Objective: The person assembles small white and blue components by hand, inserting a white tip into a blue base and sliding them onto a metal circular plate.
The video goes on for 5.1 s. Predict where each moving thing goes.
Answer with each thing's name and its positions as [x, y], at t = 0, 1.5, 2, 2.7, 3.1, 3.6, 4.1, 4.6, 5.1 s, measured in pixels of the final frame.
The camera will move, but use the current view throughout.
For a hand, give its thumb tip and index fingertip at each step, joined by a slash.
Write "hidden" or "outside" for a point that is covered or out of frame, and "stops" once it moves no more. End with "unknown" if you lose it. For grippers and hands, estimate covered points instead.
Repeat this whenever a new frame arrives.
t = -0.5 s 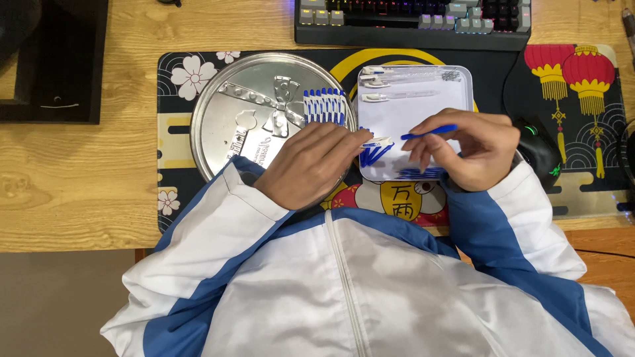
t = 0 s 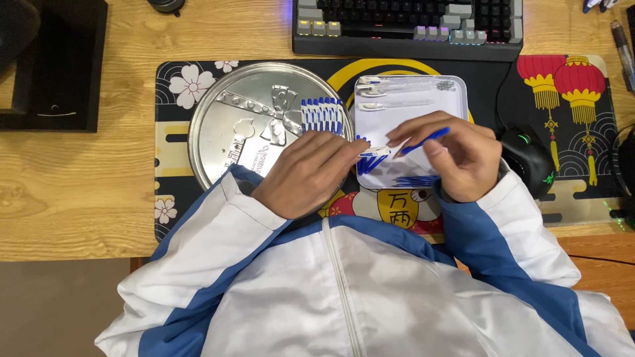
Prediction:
blue pen plunger: [424, 141] [403, 152] [402, 163] hidden hidden [391, 156] [291, 100] [298, 106] [300, 99]
clear pen barrel with white clip: [369, 152] [364, 156] [364, 163] [369, 177] [374, 177] [364, 164] [279, 123] [290, 127] [290, 127]
left hand: [354, 160]/[371, 143] [353, 157]/[370, 143] [352, 159]/[372, 146] [357, 168]/[377, 155] [356, 168]/[376, 156] [360, 162]/[370, 141] [285, 124]/[271, 131] [298, 129]/[279, 135] [290, 134]/[279, 138]
right hand: [424, 139]/[404, 137] [395, 157]/[392, 152] [414, 171]/[382, 154] [401, 173]/[383, 168] [397, 173]/[385, 166] [404, 154]/[393, 150] [403, 132]/[391, 129] stops

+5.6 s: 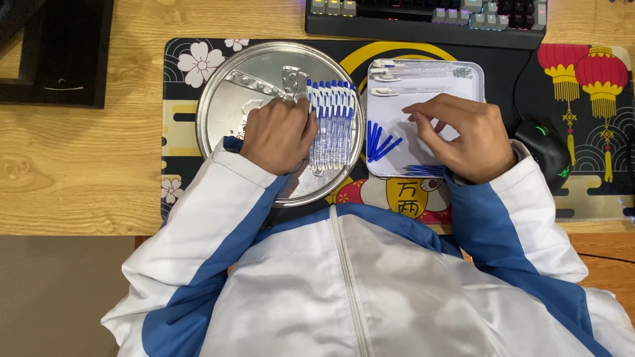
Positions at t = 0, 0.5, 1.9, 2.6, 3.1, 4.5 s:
clear pen barrel with white clip: [409, 90] [409, 90] [408, 161] [399, 155] [405, 148] [396, 107]
small metal spring: hidden hidden hidden hidden [460, 93] [452, 105]
left hand: [312, 118]/[299, 123] [311, 115]/[299, 117] [353, 148]/[367, 138] [341, 136]/[366, 124] [353, 143]/[371, 127] [342, 113]/[352, 92]
right hand: [416, 113]/[409, 113] [437, 108]/[440, 101] [386, 158]/[383, 146] [469, 88]/[474, 77] [464, 102]/[472, 98] [462, 105]/[457, 102]

